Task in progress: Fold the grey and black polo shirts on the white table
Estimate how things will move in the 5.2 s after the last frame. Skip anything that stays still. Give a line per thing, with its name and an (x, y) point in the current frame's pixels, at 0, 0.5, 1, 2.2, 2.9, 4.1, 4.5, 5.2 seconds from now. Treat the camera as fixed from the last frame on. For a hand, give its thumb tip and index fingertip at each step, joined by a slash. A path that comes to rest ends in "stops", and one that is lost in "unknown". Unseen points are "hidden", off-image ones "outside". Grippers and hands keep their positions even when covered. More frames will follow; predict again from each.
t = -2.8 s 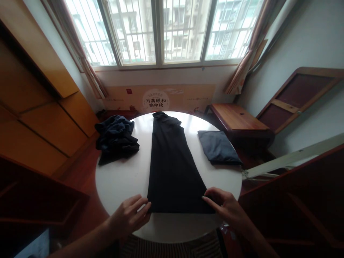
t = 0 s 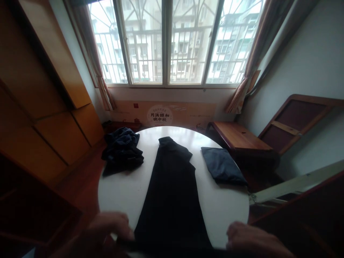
black polo shirt: (172, 193) (174, 168) (174, 161) (175, 160) (174, 159) (175, 163) (175, 165) (177, 172)
left hand: (121, 242)/(131, 235) (162, 138)/(161, 140) (161, 135)/(161, 136) (164, 151)/(158, 148) (163, 149)/(158, 144) (162, 155)/(158, 150) (172, 161)/(174, 154) (167, 159)/(164, 158)
right hand: outside/(221, 245) (187, 140)/(188, 143) (186, 137)/(186, 138) (186, 155)/(191, 155) (184, 154)/(191, 147) (187, 156)/(190, 149) (173, 160)/(172, 153) (190, 170)/(193, 166)

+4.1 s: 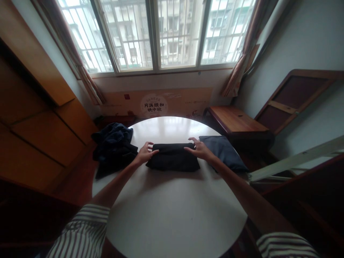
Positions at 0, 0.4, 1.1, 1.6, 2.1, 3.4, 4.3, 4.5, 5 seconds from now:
black polo shirt: (173, 157) (173, 159) (177, 168) (215, 151) (224, 150) (217, 150) stops
dark blue-grey polo shirt: (113, 135) (113, 135) (113, 135) (113, 135) (113, 135) hidden (161, 162) (156, 155) (165, 153)
left hand: (158, 149)/(153, 144) (170, 155)/(171, 147) (164, 154)/(161, 153) (204, 133)/(202, 131) (219, 136)/(220, 131) unknown
right hand: (185, 149)/(188, 140) (170, 154)/(169, 146) (189, 163)/(191, 158) (226, 157)/(227, 148) (237, 155)/(239, 154) (179, 160)/(176, 165) unknown

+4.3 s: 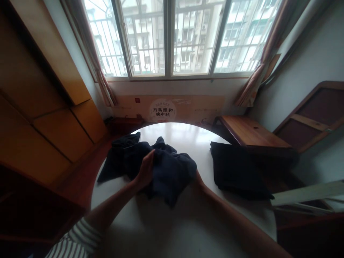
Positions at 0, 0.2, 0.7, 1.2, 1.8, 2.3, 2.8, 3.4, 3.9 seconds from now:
dark blue-grey polo shirt: (166, 171) (161, 163) (171, 161) (172, 160) (173, 158) (170, 198) (160, 200) (164, 186) (167, 170)
left hand: (158, 157)/(162, 160) (156, 153)/(155, 149) (160, 157)/(163, 146) (164, 167)/(165, 153) (165, 162)/(164, 155) (139, 132)/(140, 131) (163, 138)/(165, 129) (163, 124)/(162, 116) (171, 119)/(171, 116)

